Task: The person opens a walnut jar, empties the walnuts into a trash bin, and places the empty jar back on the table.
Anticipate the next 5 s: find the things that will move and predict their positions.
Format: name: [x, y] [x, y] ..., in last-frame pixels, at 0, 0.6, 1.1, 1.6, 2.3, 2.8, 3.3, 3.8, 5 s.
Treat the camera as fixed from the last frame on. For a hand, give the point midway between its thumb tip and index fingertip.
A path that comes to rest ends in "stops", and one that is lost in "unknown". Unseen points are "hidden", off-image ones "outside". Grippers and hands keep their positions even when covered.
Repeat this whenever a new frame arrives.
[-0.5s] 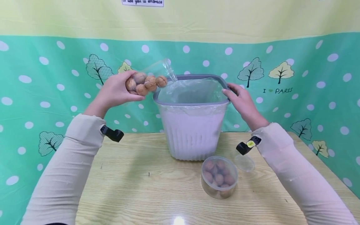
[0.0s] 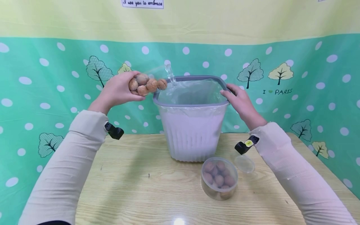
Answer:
clear plastic jar: [148, 80] [149, 80] [152, 78] [153, 78] [155, 77] [156, 78] [157, 78] [160, 78] [160, 76]
bunch of light brown walnuts: [146, 84] [147, 82] [150, 81] [152, 81] [154, 80] [159, 81] [161, 81] [163, 81] [164, 79]
left hand: [141, 87] [141, 84] [143, 80] [143, 79] [144, 77] [145, 78] [147, 78] [149, 77] [149, 74]

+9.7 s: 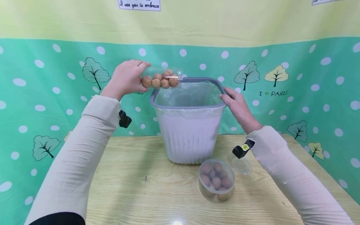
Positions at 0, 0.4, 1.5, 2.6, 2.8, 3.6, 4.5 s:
clear plastic jar: [156, 77] [154, 79] [152, 74] [148, 76] [150, 78] [156, 78] [153, 78]
bunch of light brown walnuts: [160, 80] [159, 83] [156, 78] [152, 79] [154, 81] [160, 84] [155, 84]

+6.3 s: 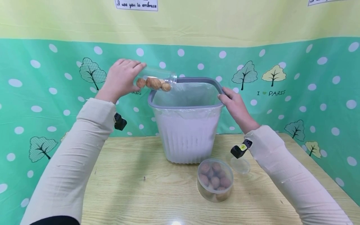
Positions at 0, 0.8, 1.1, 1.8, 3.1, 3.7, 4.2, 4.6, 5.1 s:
bunch of light brown walnuts: [154, 84] [158, 82] [157, 83] [157, 83] [158, 85] [161, 84] [161, 82] [160, 83] [158, 83]

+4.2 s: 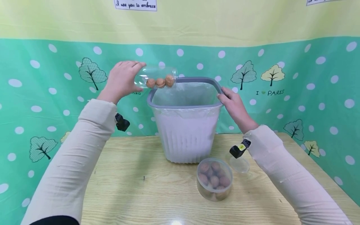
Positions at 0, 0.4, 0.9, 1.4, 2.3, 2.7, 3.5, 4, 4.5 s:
bunch of light brown walnuts: [160, 82] [160, 83] [157, 83] [162, 85] [153, 83] [155, 83] [152, 84] [163, 84] [159, 82]

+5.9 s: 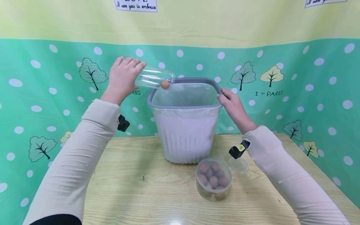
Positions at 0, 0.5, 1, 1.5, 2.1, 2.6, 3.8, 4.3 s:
clear plastic jar: [149, 76] [152, 77] [154, 78] [152, 77] [149, 77] [147, 77] [140, 81] [134, 94]
left hand: [138, 74] [141, 75] [143, 76] [142, 75] [139, 77] [137, 80] [132, 89] [130, 104]

